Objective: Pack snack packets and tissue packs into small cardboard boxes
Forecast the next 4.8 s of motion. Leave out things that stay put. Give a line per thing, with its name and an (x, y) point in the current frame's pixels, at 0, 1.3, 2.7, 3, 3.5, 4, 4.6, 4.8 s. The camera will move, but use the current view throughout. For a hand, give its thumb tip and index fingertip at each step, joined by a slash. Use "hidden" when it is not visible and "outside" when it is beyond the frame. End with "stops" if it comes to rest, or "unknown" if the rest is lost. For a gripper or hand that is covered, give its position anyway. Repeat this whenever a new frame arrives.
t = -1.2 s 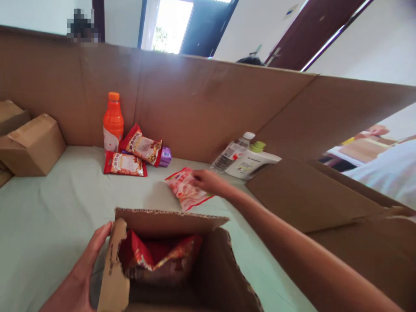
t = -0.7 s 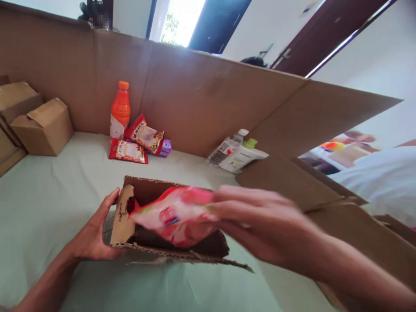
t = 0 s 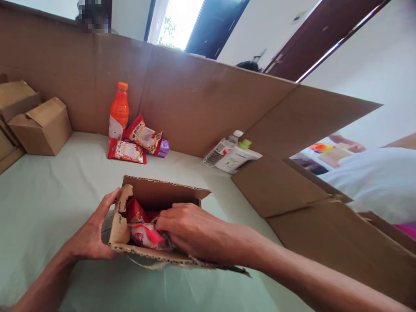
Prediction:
taped cardboard box: (166, 227) (165, 224) (166, 229) (125, 209) (22, 175) (17, 167) (2, 165) (7, 161)
pink and white snack packet: (150, 234) (160, 233) hidden hidden hidden hidden hidden hidden
left hand: (125, 251)/(118, 190) (127, 245)/(123, 193) (142, 267)/(143, 212) (95, 258)/(97, 212) (10, 183)/outside outside (19, 188)/outside (93, 201)/(90, 186)
right hand: (171, 233)/(169, 244) (179, 207)/(166, 203) (197, 256)/(198, 217) (158, 217)/(162, 189) (125, 218)/(120, 211) (125, 219)/(120, 214) (124, 218)/(118, 214) (119, 218)/(116, 212)

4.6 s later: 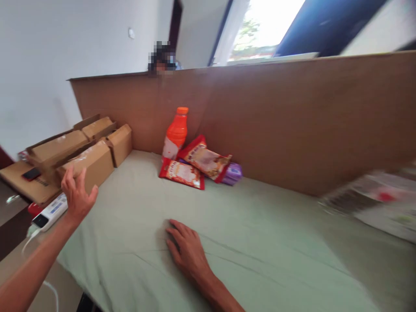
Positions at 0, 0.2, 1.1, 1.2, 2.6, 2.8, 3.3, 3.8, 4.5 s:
taped cardboard box: (88, 166) (100, 163) stops
small cardboard box: hidden hidden hidden hidden (241, 212) (254, 221) (282, 291) (232, 256) (253, 244)
red and cream snack packet: (207, 159) (207, 159) (207, 159) (207, 159) (220, 149) (347, 107) (242, 235) (224, 231) (223, 248)
left hand: (96, 184)/(87, 169) (142, 209)/(141, 194) outside/(266, 303) (225, 282)/(225, 237) (174, 263)/(169, 198) (175, 255)/(169, 195) (179, 264)/(171, 196) (181, 265)/(174, 199) (184, 260)/(183, 210)
right hand: (170, 237)/(164, 230) (164, 234)/(162, 227) outside outside (227, 150)/(234, 155) (330, 153)/(349, 158) (335, 281)/(321, 294) (300, 267)/(297, 284) (347, 265)/(318, 251)

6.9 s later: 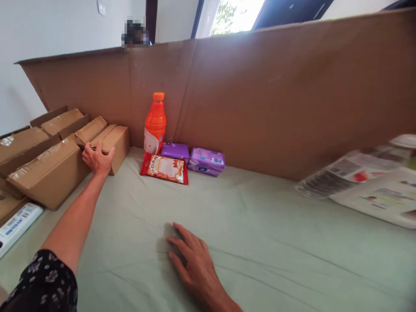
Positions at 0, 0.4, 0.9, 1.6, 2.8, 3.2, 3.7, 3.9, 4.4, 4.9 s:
cardboard box with clear tape: hidden hidden hidden hidden (196, 257) (204, 277) (216, 306) outside outside outside
red and white snack packet: (164, 168) (164, 168) (164, 168) (164, 168) (163, 166) (256, 243) outside outside (215, 291) (171, 296)
left hand: (112, 150)/(101, 143) (114, 158)/(91, 144) (160, 249)/(160, 224) outside/(222, 279) (146, 278)/(136, 216) unknown
right hand: (173, 252)/(167, 243) (171, 251)/(164, 241) (210, 238)/(208, 222) unknown

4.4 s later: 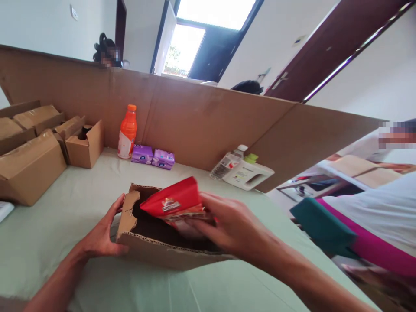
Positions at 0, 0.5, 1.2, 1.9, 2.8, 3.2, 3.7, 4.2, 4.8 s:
cardboard box with clear tape: (170, 232) (173, 230) (173, 223) (172, 223) (59, 183) (59, 175) stops
red and white snack packet: (176, 206) (153, 232) (56, 175) stops
left hand: (131, 252)/(122, 194) (131, 248)/(123, 196) (136, 238)/(144, 230) (136, 223)/(140, 199) (57, 192)/(41, 185) (73, 215)/(37, 202) (160, 253)/(156, 237) (163, 306)/(170, 283) outside
right hand: (186, 214)/(186, 213) (171, 217)/(164, 219) (212, 255)/(210, 230) (203, 245)/(196, 223) (149, 232)/(143, 222) (148, 234)/(142, 228) (150, 214)/(142, 209) (152, 217)/(138, 221) (162, 247)/(146, 252)

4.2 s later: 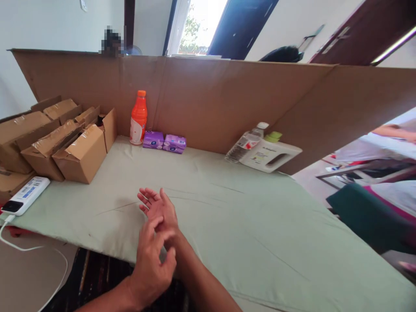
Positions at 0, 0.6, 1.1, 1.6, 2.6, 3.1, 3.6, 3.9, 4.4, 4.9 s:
red and white snack packet: (79, 154) (79, 154) (79, 154) (79, 154) (79, 154) (79, 154) (79, 154) (80, 155) (74, 134) (68, 109)
left hand: (167, 248)/(172, 232) (175, 286)/(184, 271) (181, 309)/(182, 264) outside/(184, 272) (128, 218)/(132, 210) (93, 169)/(85, 150) (93, 175)/(95, 164) (88, 176)/(92, 165) (87, 175)/(91, 165) (90, 171)/(81, 157)
right hand: (159, 186)/(147, 191) (168, 210)/(154, 214) (167, 213)/(156, 216) (166, 215)/(155, 218) (158, 225)/(152, 223) unknown

